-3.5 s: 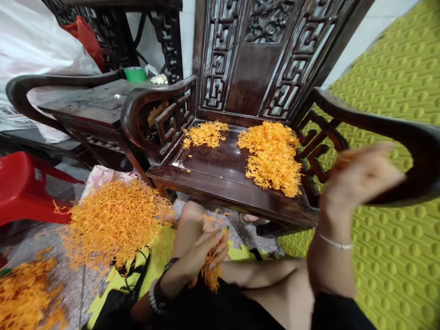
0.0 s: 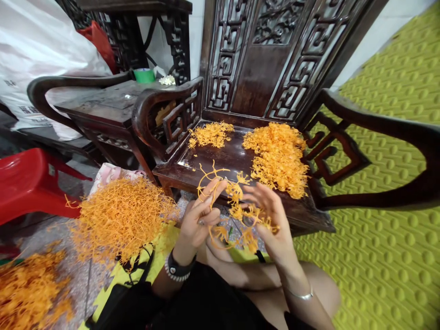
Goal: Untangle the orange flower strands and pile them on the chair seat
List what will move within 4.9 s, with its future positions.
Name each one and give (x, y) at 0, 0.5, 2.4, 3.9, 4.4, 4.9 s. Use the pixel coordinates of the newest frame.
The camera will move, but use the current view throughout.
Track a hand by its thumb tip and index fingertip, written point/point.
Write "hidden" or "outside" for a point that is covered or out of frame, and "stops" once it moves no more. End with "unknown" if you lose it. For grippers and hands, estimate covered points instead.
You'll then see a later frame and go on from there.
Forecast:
orange flower strand: (237, 209) (193, 250) (192, 256) (212, 270) (222, 207) (226, 191)
left hand: (209, 198)/(211, 178) (204, 205)/(207, 188) (206, 217)/(195, 237) (238, 247)/(220, 267) (204, 190)/(205, 192) unknown
right hand: (259, 227)/(254, 196) (247, 232)/(243, 226) (324, 136)/(314, 150) (388, 219)/(333, 250) (290, 149)/(297, 153) (248, 215)/(235, 200)

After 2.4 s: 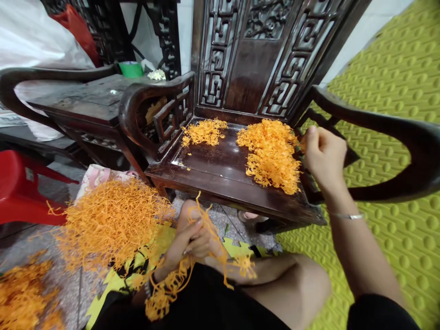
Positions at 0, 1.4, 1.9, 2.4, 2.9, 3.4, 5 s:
orange flower strand: (189, 261) (211, 275) (219, 208) (222, 190) (262, 213) (262, 227) (288, 228)
left hand: (203, 220)/(191, 240) (236, 249)/(219, 269) (200, 190)/(201, 193) unknown
right hand: (317, 133)/(307, 147) (383, 216)/(329, 247) (283, 145)/(290, 149) (245, 215)/(231, 199) (279, 205)/(275, 196) (272, 196)/(276, 201) unknown

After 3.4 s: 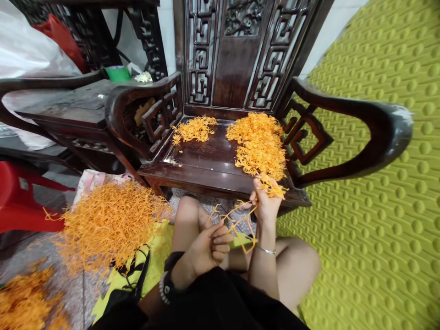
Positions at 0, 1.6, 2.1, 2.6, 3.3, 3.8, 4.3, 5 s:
orange flower strand: (249, 209) (266, 203) (277, 237) (232, 204) (237, 185) (244, 222) (214, 209) (207, 205)
left hand: (225, 221)/(212, 237) (242, 226)/(236, 208) (263, 238)/(244, 247) (215, 204)/(211, 220) (229, 190)/(230, 203) (233, 219)/(225, 240) (204, 198)/(203, 215) (224, 209)/(220, 222)

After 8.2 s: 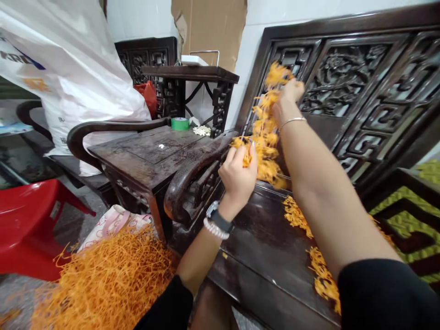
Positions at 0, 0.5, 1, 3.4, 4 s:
tangled bunch of orange flower strands: (256, 156) (220, 193) (245, 157) (268, 221) (268, 221)
orange flower strand: hidden (326, 100) (354, 76) hidden hidden
left hand: (255, 149)/(251, 163) (170, 172)/(188, 190) (260, 157)/(249, 146) unknown

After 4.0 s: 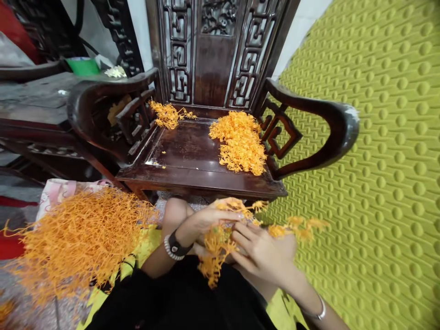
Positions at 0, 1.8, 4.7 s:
orange flower strand: (234, 231) (199, 238) (215, 205)
left hand: (245, 215)/(243, 212) (201, 211)/(201, 231) (182, 182)/(181, 168)
right hand: (229, 243)/(234, 247) (237, 182)/(223, 203) unknown

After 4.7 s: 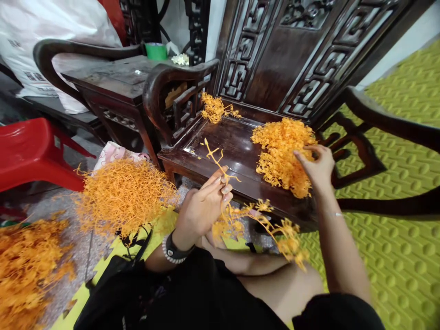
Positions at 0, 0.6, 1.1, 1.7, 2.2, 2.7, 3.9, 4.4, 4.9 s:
orange flower strand: (251, 215) (237, 239) (260, 237) (267, 269) (264, 192) (275, 196) (248, 212) (293, 259) (241, 212)
left hand: (221, 181)/(225, 166) (243, 199)/(246, 192) (236, 195)/(238, 185) (248, 231)/(265, 244) (251, 226)/(250, 205) (268, 223)/(265, 224) (263, 220)/(250, 234) (300, 275)/(263, 280) (243, 226)/(238, 236)

